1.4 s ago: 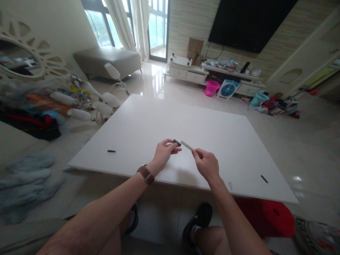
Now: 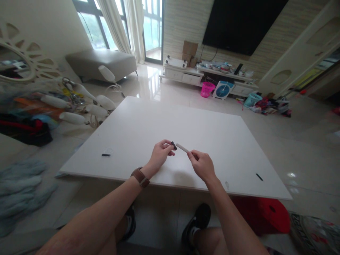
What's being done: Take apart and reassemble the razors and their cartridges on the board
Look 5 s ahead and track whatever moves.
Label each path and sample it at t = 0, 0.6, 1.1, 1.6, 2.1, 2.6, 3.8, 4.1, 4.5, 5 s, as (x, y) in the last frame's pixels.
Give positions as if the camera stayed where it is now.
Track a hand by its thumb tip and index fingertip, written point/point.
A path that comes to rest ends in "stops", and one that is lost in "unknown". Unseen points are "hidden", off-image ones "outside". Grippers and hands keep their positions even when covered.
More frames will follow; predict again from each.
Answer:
black razor handle: (169, 145) hidden hidden hidden hidden hidden hidden hidden hidden (160, 163)

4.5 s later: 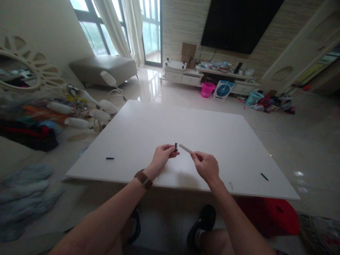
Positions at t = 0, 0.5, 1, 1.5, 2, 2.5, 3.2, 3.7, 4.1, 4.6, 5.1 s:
white toothbrush with dark bristles: (189, 151) (183, 155) (190, 150) (186, 154) (186, 155) (189, 151) (186, 154) (189, 151) (189, 152) (189, 152) (186, 155)
left hand: (177, 147)/(177, 148) (176, 146)/(175, 148) (179, 148)/(178, 148) (179, 151)/(175, 144) (179, 153)/(177, 145) stops
right hand: (191, 153)/(191, 158) (188, 156)/(189, 163) (191, 152)/(192, 161) (190, 155)/(193, 164) (188, 155)/(192, 165) (190, 154)/(193, 163) (189, 154)/(192, 164) (190, 154)/(194, 163) (190, 154)/(193, 163) (190, 154)/(194, 163) (188, 156)/(192, 166)

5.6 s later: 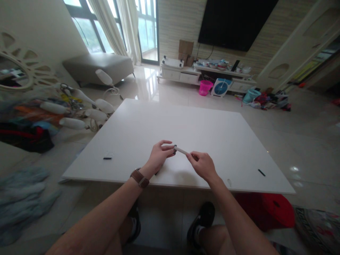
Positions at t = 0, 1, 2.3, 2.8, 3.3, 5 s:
white toothbrush with dark bristles: (184, 152) (193, 155) (197, 159) stops
black razor handle: (159, 169) (162, 162) (168, 150) (168, 151) (170, 151) (163, 165)
right hand: (187, 154)/(192, 163) (196, 158)/(193, 157) unknown

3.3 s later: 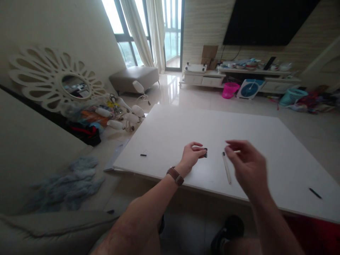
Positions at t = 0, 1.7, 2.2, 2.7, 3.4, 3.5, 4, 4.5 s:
black razor handle: (201, 154) (194, 166) (194, 166) hidden hidden hidden hidden hidden
black razor cartridge with green strip: (206, 152) (209, 151) (209, 151) (212, 149) (208, 152) (209, 153) stops
right hand: (224, 150)/(224, 145) (211, 155)/(208, 152) (211, 155)/(209, 152) (213, 152)/(213, 151) (210, 152)/(209, 151) (208, 155)/(208, 151) (209, 154)/(207, 154) (208, 156)/(207, 155)

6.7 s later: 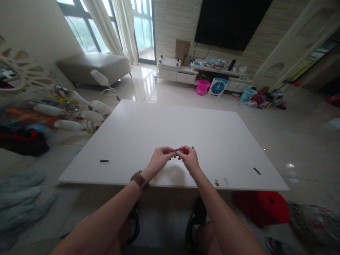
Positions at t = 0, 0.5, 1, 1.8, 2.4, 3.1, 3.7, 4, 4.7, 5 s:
black razor cartridge with green strip: (175, 153) (176, 154) (174, 152) (172, 148) (177, 158) (181, 172) stops
left hand: (177, 153)/(177, 153) (177, 154)/(177, 154) (175, 153)/(175, 152) (173, 148)/(172, 146) (178, 156)/(179, 157) (185, 164)/(183, 173) (186, 163)/(181, 175) (186, 163)/(182, 176) stops
right hand: (176, 152)/(177, 151) (177, 151)/(178, 150) (174, 154)/(175, 152) (178, 147)/(180, 149) (178, 153)/(180, 157) (182, 163)/(189, 170) (181, 166)/(189, 172) stops

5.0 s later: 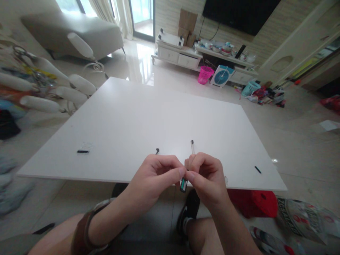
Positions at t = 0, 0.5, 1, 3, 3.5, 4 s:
black razor cartridge with green strip: (184, 183) (184, 183) (184, 184) (188, 174) (189, 175) (186, 169)
left hand: (188, 170)/(184, 185) (188, 169)/(184, 185) (192, 175)/(186, 187) (196, 172)/(188, 177) (197, 173)/(189, 178) (193, 169)/(189, 171)

